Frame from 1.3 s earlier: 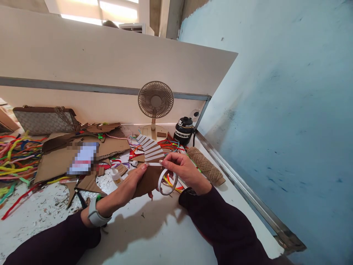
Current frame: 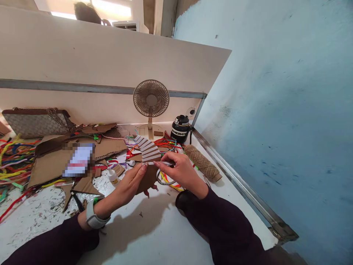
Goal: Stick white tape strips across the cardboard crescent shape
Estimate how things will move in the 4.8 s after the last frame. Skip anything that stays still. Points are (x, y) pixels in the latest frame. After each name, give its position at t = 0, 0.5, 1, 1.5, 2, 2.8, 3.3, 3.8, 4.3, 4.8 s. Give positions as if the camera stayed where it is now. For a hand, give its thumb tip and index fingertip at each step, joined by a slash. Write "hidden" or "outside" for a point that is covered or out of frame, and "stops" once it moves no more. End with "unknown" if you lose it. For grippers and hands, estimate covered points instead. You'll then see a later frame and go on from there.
cardboard crescent with white stripes: (149, 164) (149, 164) (148, 164) (148, 164) (148, 164) (148, 164) (149, 165) (150, 165) (152, 167) (150, 177)
right hand: (155, 163)/(161, 167) (155, 162)/(160, 166) (152, 168)/(158, 171) (154, 165)/(160, 168) (154, 164)/(160, 168) (155, 163)/(161, 167) (156, 163)/(161, 167) (156, 163)/(166, 162) (158, 164)/(165, 164) (157, 171)/(159, 171)

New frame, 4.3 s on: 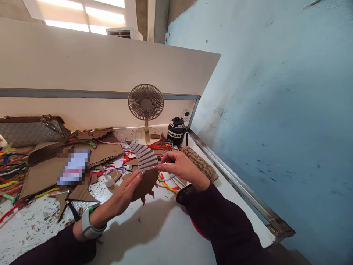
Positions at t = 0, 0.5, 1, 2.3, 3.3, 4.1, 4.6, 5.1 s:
cardboard crescent with white stripes: (148, 170) (147, 181) (147, 186) (144, 205) (141, 206) (137, 199) (134, 196) (138, 200)
white tape roll: (167, 174) (168, 180) (164, 180) (161, 204) (158, 197) (151, 194) (149, 190) (154, 190)
scissors with red and yellow handles: (200, 230) (200, 230) (200, 230) (200, 230) (189, 219) (186, 208) (185, 213) (208, 230)
left hand: (145, 173)/(154, 175) (150, 180)/(153, 172) (150, 180)/(151, 176) (147, 198)/(144, 193) (145, 194)/(138, 192) (140, 185)/(141, 186) (138, 183)/(136, 182) (143, 188)/(140, 187)
right hand: (154, 167)/(161, 166) (153, 174)/(156, 174) (155, 173)/(156, 172) (189, 188)/(188, 189) (192, 200)/(189, 192) (201, 209)/(198, 197) (203, 212)/(200, 203) (194, 213)/(197, 215)

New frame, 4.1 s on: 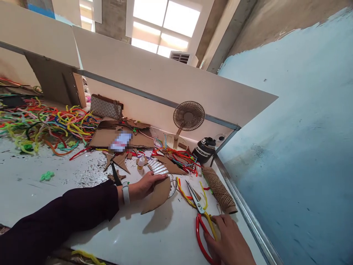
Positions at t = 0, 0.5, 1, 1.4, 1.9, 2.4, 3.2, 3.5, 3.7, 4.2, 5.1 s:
cardboard crescent with white stripes: (161, 185) (160, 181) (161, 187) (162, 188) (166, 175) (166, 169) (163, 164) stops
white tape roll: (173, 187) (173, 184) (175, 187) (177, 188) (180, 186) (177, 183) (173, 179) hidden hidden hidden hidden
scissors with red and yellow handles: (202, 213) (202, 215) (230, 220) (225, 215) (212, 234) (199, 223) (203, 250) (205, 262) (201, 254) (201, 256) outside
left hand: (169, 176)/(166, 178) (167, 173)/(163, 173) (169, 180)/(164, 179) (170, 179)/(165, 179) (174, 170)/(169, 166) (172, 163)/(172, 159) (172, 158)/(166, 160) (172, 159)/(167, 161) (173, 160)/(169, 159) (173, 161)/(168, 158) (170, 157)/(171, 160)
right hand: (209, 230)/(209, 220) (211, 233)/(210, 225) (208, 222)/(208, 228) (201, 202)/(195, 219) (194, 191)/(187, 203) (191, 178)/(185, 190) unknown

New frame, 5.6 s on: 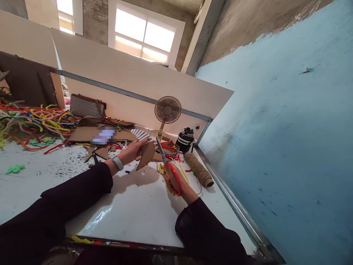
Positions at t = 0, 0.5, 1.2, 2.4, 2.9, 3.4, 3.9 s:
cardboard crescent with white stripes: (146, 148) (145, 149) (153, 160) hidden (156, 155) (161, 155) (167, 157)
white tape roll: hidden (156, 145) (163, 161) (181, 160) (168, 174) (167, 177) (167, 178)
scissors with red and yellow handles: (167, 164) (181, 163) (187, 176) stops
left hand: (150, 139)/(150, 141) (151, 140)/(150, 142) (161, 154)/(161, 153) unknown
right hand: (166, 159)/(166, 174) (174, 156)/(179, 165) (164, 165)/(162, 161) (182, 153)/(184, 153) (170, 159)/(171, 159) (163, 164)/(162, 163) (164, 163)/(163, 163)

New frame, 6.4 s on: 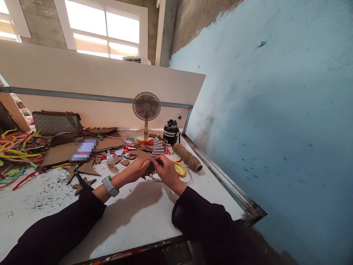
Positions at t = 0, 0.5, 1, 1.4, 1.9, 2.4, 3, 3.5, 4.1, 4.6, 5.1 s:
white tape roll: (157, 175) (158, 173) (158, 172) (161, 173) (165, 170) (168, 173) stops
right hand: (153, 160)/(153, 162) (154, 161)/(156, 158) (154, 161)/(155, 158) (154, 160)/(156, 162) (156, 157)/(158, 161) (156, 157)/(159, 160) (156, 156)/(159, 159) (149, 166)/(150, 170) (155, 156)/(158, 160) stops

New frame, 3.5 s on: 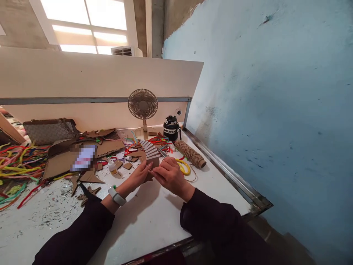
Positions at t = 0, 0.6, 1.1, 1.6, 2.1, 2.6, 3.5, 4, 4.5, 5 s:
cardboard crescent with white stripes: (152, 158) (152, 159) (152, 158) (152, 158) (152, 159) (152, 159) (152, 159) (153, 159) (154, 161) (151, 170)
left hand: (155, 163)/(155, 165) (156, 164)/(158, 166) (155, 163)/(158, 163) (153, 162)/(159, 161) (150, 160)/(159, 165) (151, 160)/(160, 165) (154, 160)/(158, 164) (155, 160)/(159, 166) (155, 161)/(159, 166) (157, 171)/(159, 166)
right hand: (151, 172)/(153, 175) (157, 161)/(160, 164) (157, 161)/(161, 163) (158, 160)/(162, 163) (158, 159)/(163, 163) (158, 160)/(161, 163) (158, 159)/(162, 163) (157, 160)/(163, 163) (158, 160)/(162, 163) (157, 167)/(162, 169)

